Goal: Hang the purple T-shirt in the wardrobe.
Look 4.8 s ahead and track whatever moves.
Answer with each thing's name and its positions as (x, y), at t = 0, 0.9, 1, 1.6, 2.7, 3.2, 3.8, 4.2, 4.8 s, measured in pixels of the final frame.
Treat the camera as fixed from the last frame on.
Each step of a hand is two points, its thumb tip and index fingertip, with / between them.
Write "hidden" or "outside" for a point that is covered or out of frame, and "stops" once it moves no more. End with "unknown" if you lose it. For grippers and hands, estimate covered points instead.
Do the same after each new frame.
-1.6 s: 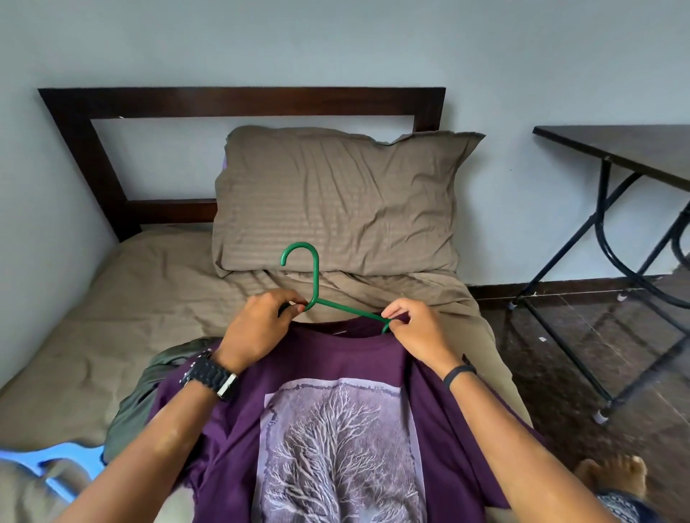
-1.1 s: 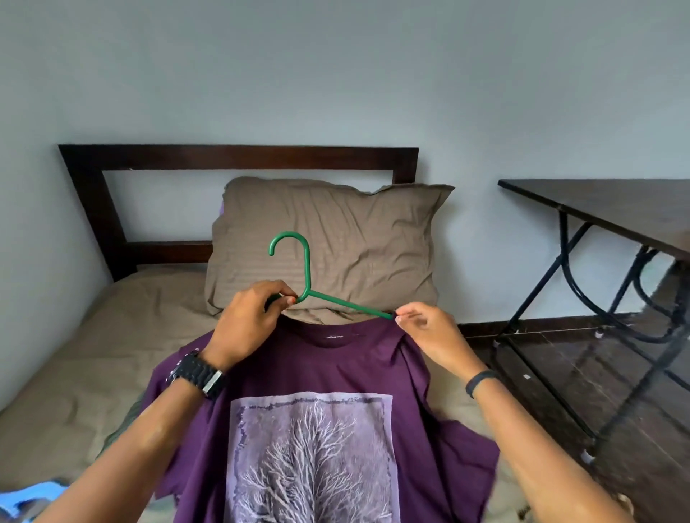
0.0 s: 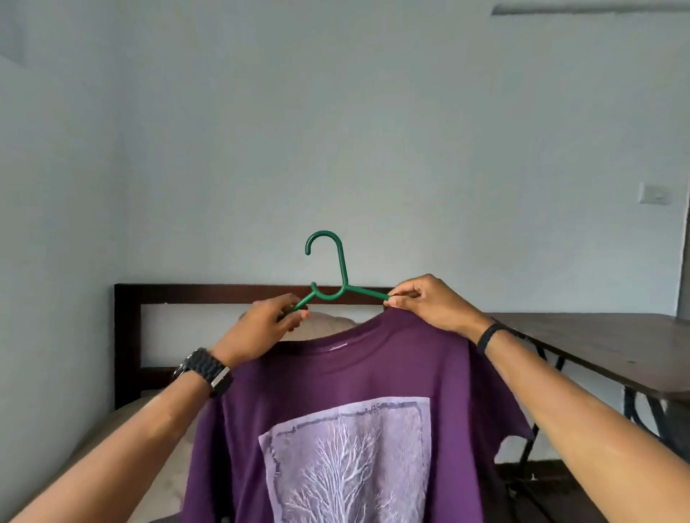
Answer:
purple T-shirt with tree print: (350, 431) (363, 373) (381, 359) (601, 328) outside hidden hidden hidden hidden
green plastic hanger: (341, 289) (365, 209) (383, 193) (577, 152) outside hidden hidden hidden hidden
left hand: (305, 313)/(301, 320) (322, 215)/(319, 218) (339, 202)/(336, 205) (601, 192)/(583, 176) outside unknown
right hand: (386, 299)/(382, 301) (477, 245)/(472, 240) (478, 231)/(477, 244) outside unknown

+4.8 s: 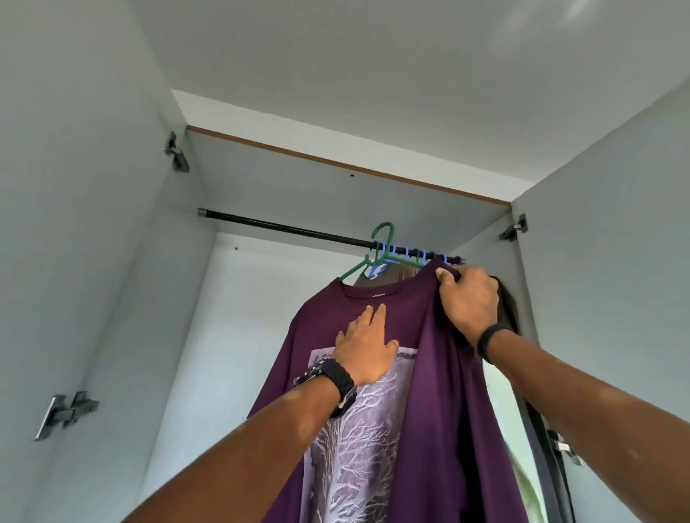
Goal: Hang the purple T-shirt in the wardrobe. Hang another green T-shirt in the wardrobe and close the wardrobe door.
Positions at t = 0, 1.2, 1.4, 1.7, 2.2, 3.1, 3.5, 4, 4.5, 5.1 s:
purple T-shirt with tree print: (388, 415) (358, 337) (358, 341) (358, 346) (379, 382) hidden hidden hidden hidden hidden
green plastic hanger: (383, 260) (359, 263) (360, 263) (363, 261) (363, 261) hidden hidden hidden hidden hidden
left hand: (396, 339)/(381, 300) (348, 326)/(357, 300) (350, 330)/(359, 304) (348, 338)/(359, 319) (366, 399)/(373, 382) unknown
right hand: (443, 265)/(449, 286) (372, 268)/(377, 265) (373, 271)/(377, 266) (368, 301)/(380, 291) (373, 405)/(368, 395) unknown

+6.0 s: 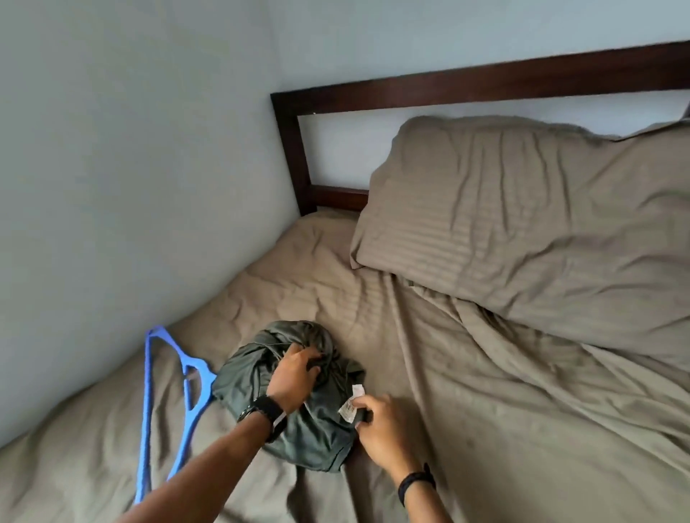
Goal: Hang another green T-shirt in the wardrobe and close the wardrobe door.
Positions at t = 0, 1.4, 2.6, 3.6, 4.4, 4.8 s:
green FINISH STRONG T-shirt: (296, 399) (275, 382) (283, 121) hidden (382, 458) (370, 483)
left hand: (316, 368)/(319, 349) (318, 419)/(327, 417) outside unknown
right hand: (364, 425)/(344, 404) (366, 456)/(360, 413) unknown

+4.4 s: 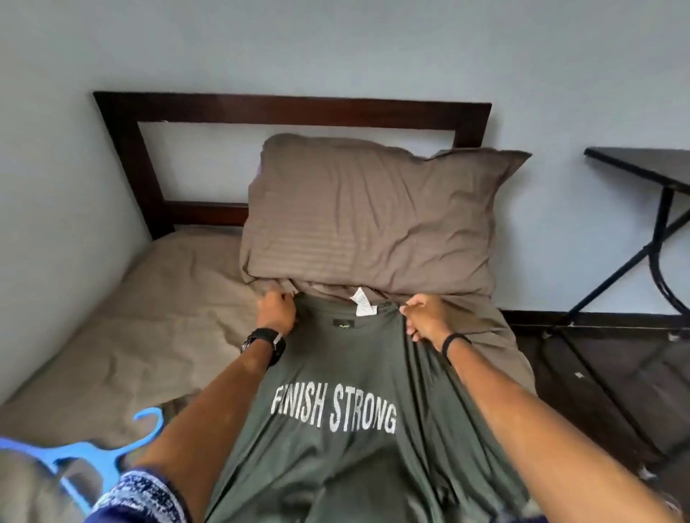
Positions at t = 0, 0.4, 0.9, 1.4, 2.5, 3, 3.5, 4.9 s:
green FINISH STRONG T-shirt: (345, 431) (334, 463) (334, 463) (334, 463) (334, 463) (336, 451) (333, 450) (321, 437)
blue plastic hanger: (81, 458) (81, 458) (81, 458) (118, 468) (384, 345) (390, 334) (387, 334) (328, 290)
left hand: (285, 297)/(289, 307) (280, 377)/(284, 354) outside/(88, 495) outside (347, 372)/(351, 377) (308, 328)/(301, 327) (292, 333)/(300, 321) (292, 302)/(294, 304)
right hand: (404, 310)/(405, 309) (383, 366)/(377, 349) outside/(180, 515) outside/(128, 520) (402, 360)/(402, 368) (418, 356)/(424, 367) (414, 350)/(425, 361) (367, 311)/(356, 306)

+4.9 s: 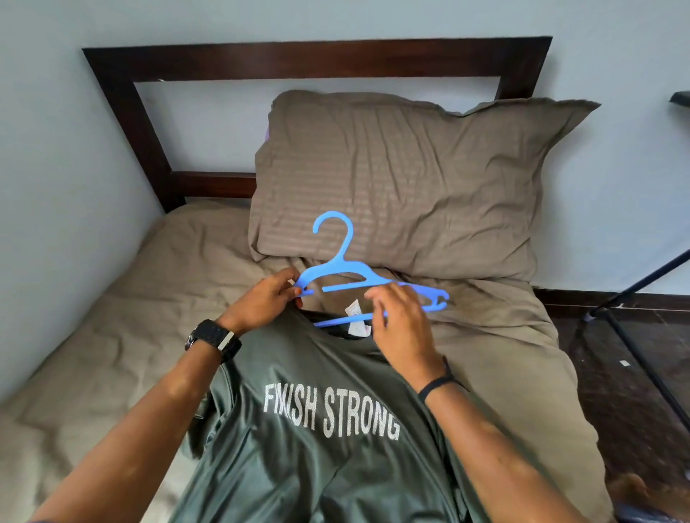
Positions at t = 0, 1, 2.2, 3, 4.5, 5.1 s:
green FINISH STRONG T-shirt: (329, 437) (327, 435) (322, 430) (348, 423) (346, 429) (354, 436)
blue plastic hanger: (340, 275) (316, 273) (310, 302) (369, 258) (364, 249) (384, 262)
left hand: (298, 290)/(298, 293) (285, 290)/(281, 280) (263, 311)/(292, 301) (327, 258)/(334, 252) (313, 249)/(321, 246) (332, 260)/(341, 261)
right hand: (381, 304)/(369, 298) (417, 328)/(402, 324) (419, 320)/(426, 310) (432, 255)/(422, 257) (439, 315)/(412, 313) (445, 324)/(437, 321)

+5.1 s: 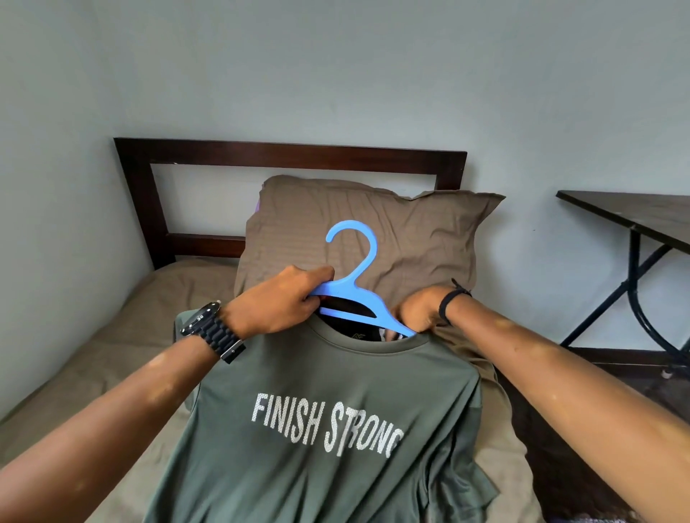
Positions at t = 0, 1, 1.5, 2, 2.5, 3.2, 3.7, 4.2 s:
green FINISH STRONG T-shirt: (323, 437) (356, 329) (376, 226) (452, 176) (546, 177) (589, 165) (603, 157) (634, 199)
blue plastic hanger: (347, 295) (337, 149) outside outside outside outside outside outside
left hand: (311, 293)/(317, 292) (281, 181)/(282, 182) (273, 20)/outside outside outside outside outside/(357, 3) outside
right hand: (395, 347)/(390, 348) (426, 176)/(423, 182) (544, 24)/(554, 16) outside outside outside outside outside

